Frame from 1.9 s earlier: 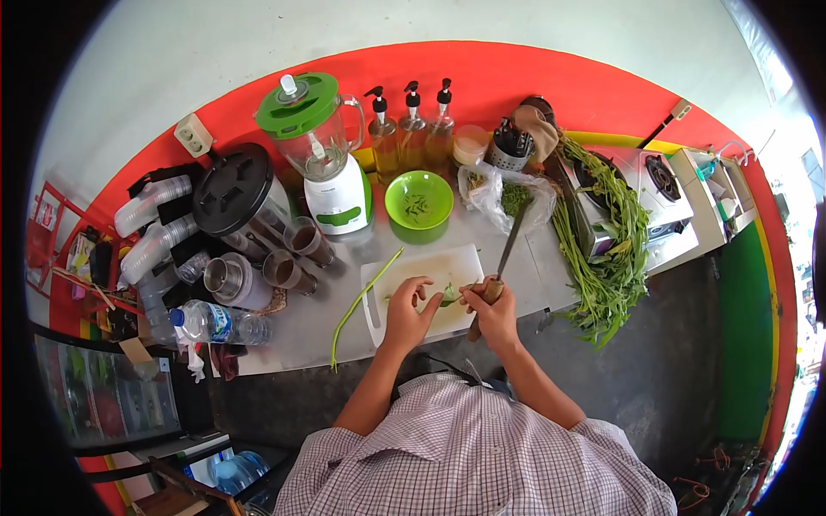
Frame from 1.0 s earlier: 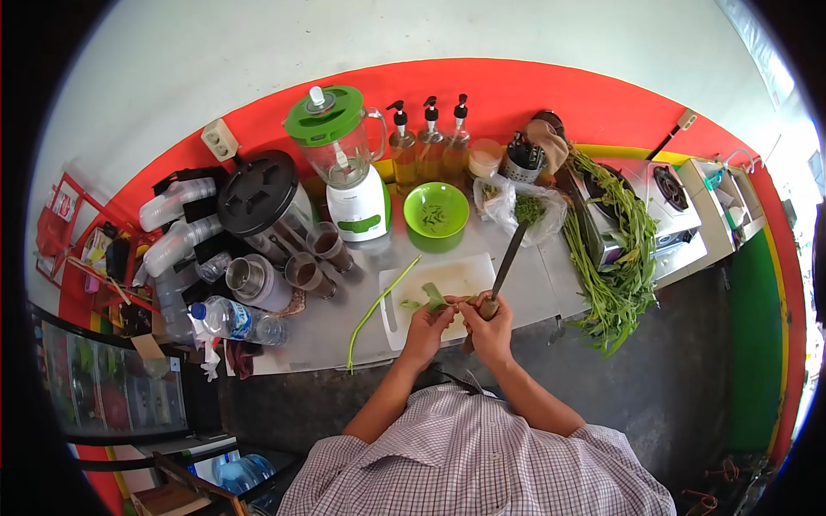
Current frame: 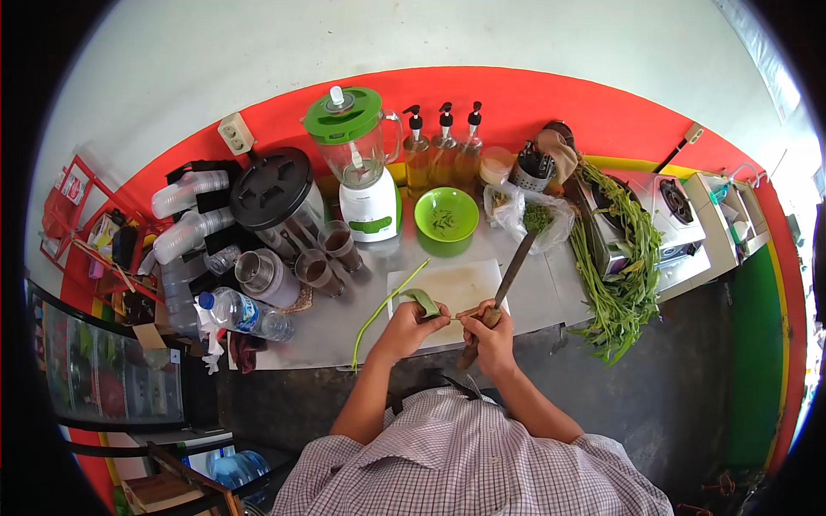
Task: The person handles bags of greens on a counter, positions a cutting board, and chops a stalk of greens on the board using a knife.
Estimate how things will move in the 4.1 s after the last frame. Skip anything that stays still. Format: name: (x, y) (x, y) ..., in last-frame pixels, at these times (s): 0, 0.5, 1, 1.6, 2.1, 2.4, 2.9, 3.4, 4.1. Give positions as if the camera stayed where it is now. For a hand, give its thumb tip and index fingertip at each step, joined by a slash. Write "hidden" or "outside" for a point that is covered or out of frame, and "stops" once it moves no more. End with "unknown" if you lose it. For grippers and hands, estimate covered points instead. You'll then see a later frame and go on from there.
kitchen knife: (506, 283) (495, 272) (439, 306) (448, 310) (455, 309) (461, 310) (466, 313) (450, 315) (457, 326)
leafy green sprig: (425, 304) (439, 297) (411, 290) (410, 288) (420, 292) (426, 293) (436, 295) (425, 304) (446, 305)
left hand: (445, 318)/(444, 313) (450, 308)/(454, 305) (430, 304)/(429, 290) (437, 304)/(436, 293) (445, 304)/(445, 298) (454, 309)/(451, 303) (454, 313)/(458, 309) (448, 326)/(452, 324) (455, 330)/(458, 328)
right hand: (465, 319)/(481, 314) (458, 311)/(470, 310) (456, 331)/(445, 332) (462, 330)/(444, 334) (466, 331)/(449, 335) (472, 332)/(454, 339) (479, 333)/(460, 344) (464, 339)/(451, 350) (470, 346)/(456, 356)

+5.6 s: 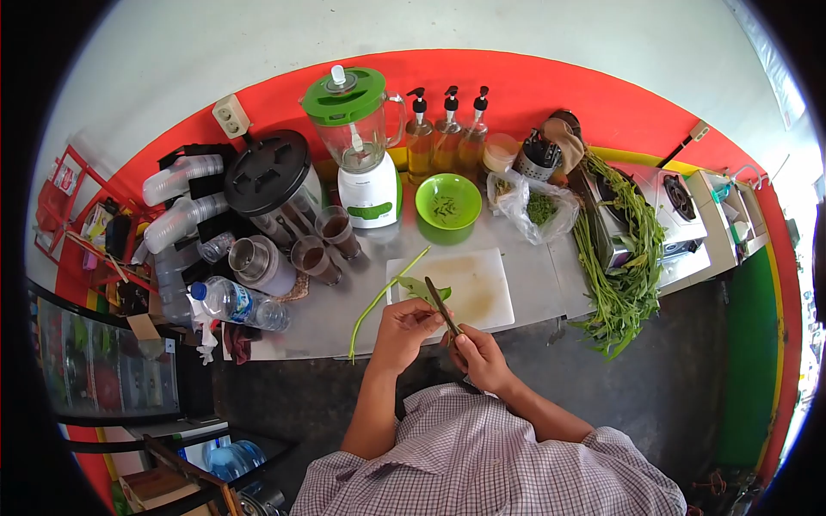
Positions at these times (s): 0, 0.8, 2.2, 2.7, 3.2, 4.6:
kitchen knife: (445, 313) (506, 315) (477, 279) (475, 278) (482, 298) (484, 312)
leafy green sprig: (423, 292) (440, 282) (469, 294) (467, 293) (470, 279) (472, 280)
left hand: (441, 316)/(442, 314) (437, 299)/(451, 309) (464, 303)/(459, 301) (465, 304)/(468, 282) (469, 295)/(469, 262) (468, 299)/(466, 259)
right hand: (458, 335)/(445, 347) (493, 343)/(495, 336) (477, 309)/(482, 308) (478, 310)/(486, 300) (481, 327)/(487, 321) (491, 340)/(500, 339)

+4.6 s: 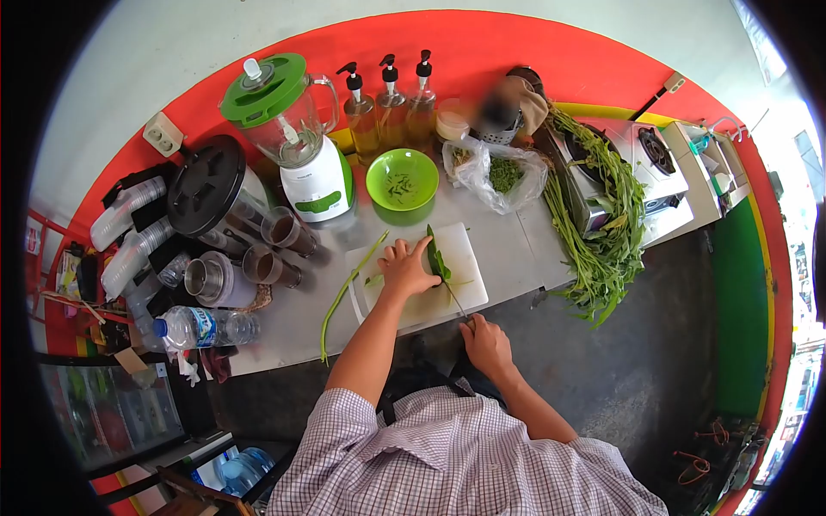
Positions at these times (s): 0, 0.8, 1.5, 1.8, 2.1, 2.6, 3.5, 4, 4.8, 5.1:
kitchen knife: (453, 297) (458, 297) (458, 295) (456, 295) (452, 293) (452, 293) (458, 286) stops
right hand: (463, 326)/(474, 322) (468, 327)/(481, 327) (467, 325)/(483, 321) (465, 323)/(479, 320) (453, 320)/(468, 320) (452, 318)/(467, 317) (466, 310)/(481, 304) (471, 299)/(481, 295) (459, 300)/(473, 294) (464, 303)/(477, 296)

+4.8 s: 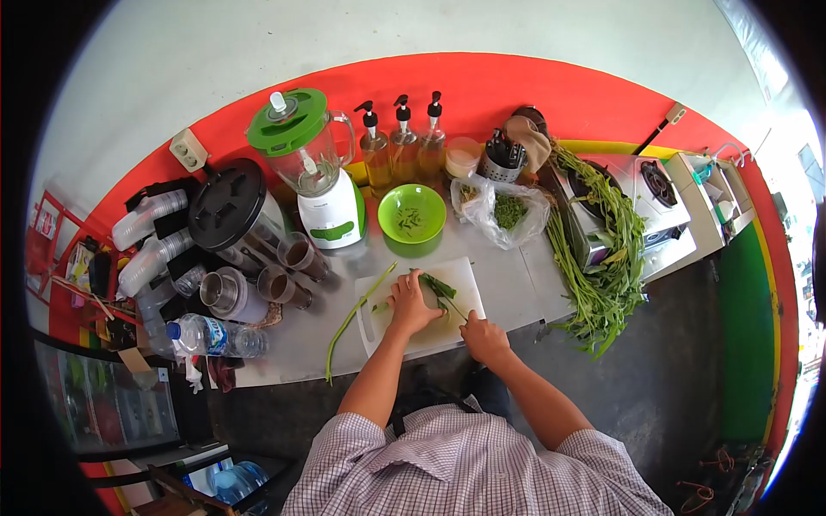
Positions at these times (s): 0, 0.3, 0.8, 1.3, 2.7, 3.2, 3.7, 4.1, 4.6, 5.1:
kitchen knife: (456, 308) (460, 313) (458, 307) (458, 311) (440, 286) (442, 301) (448, 306) (451, 302) (481, 307) (486, 306)
leafy green sprig: (438, 288) (435, 290) (435, 285) (434, 286) (425, 282) (408, 293) (398, 297) (391, 306) (386, 299) (403, 303)
left hand: (442, 312)/(421, 272) (440, 313)/(420, 275) (442, 314)/(420, 273) (442, 314)/(428, 288) (439, 315)/(428, 291) (420, 323)/(409, 297) (418, 330)/(402, 304) (403, 321)/(380, 298) (422, 307)/(428, 293) (419, 330)/(417, 318)
right hand: (461, 329)/(475, 324) (466, 333)/(478, 327) (462, 326)/(475, 320) (463, 333)/(477, 326) (451, 306)/(460, 294) (463, 321)/(472, 313) (464, 325)/(473, 320) (470, 327)/(477, 322) (494, 335)/(506, 340) (499, 333)/(508, 333)

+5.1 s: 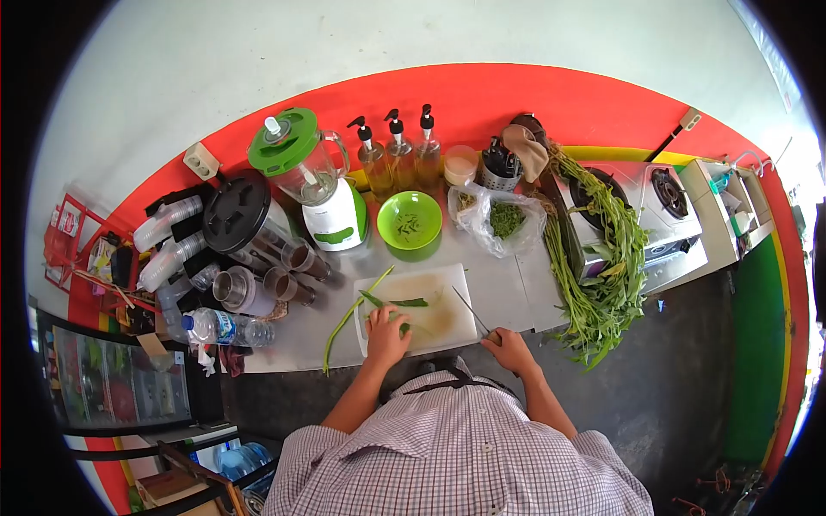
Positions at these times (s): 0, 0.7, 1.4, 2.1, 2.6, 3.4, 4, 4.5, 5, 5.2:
kitchen knife: (474, 313) (407, 321) (454, 321) (447, 315) (443, 321) (441, 321) (443, 314) stops
leafy green sprig: (394, 306) (383, 310) (375, 309) (386, 313) (386, 313) (386, 313) (387, 305) stops
left hand: (408, 332)/(406, 321) (400, 345)/(398, 332) (402, 327)/(404, 314) (428, 316)/(434, 309) (428, 324)/(433, 318) (419, 338)/(431, 323) (429, 329)/(432, 313) (419, 321)/(432, 312) stops
right hand: (483, 340)/(494, 340) (417, 337)/(433, 334) (455, 347)/(463, 348) (450, 345)/(464, 346) (448, 350)/(462, 350) (445, 350)/(462, 349) (455, 347)/(466, 340) stops

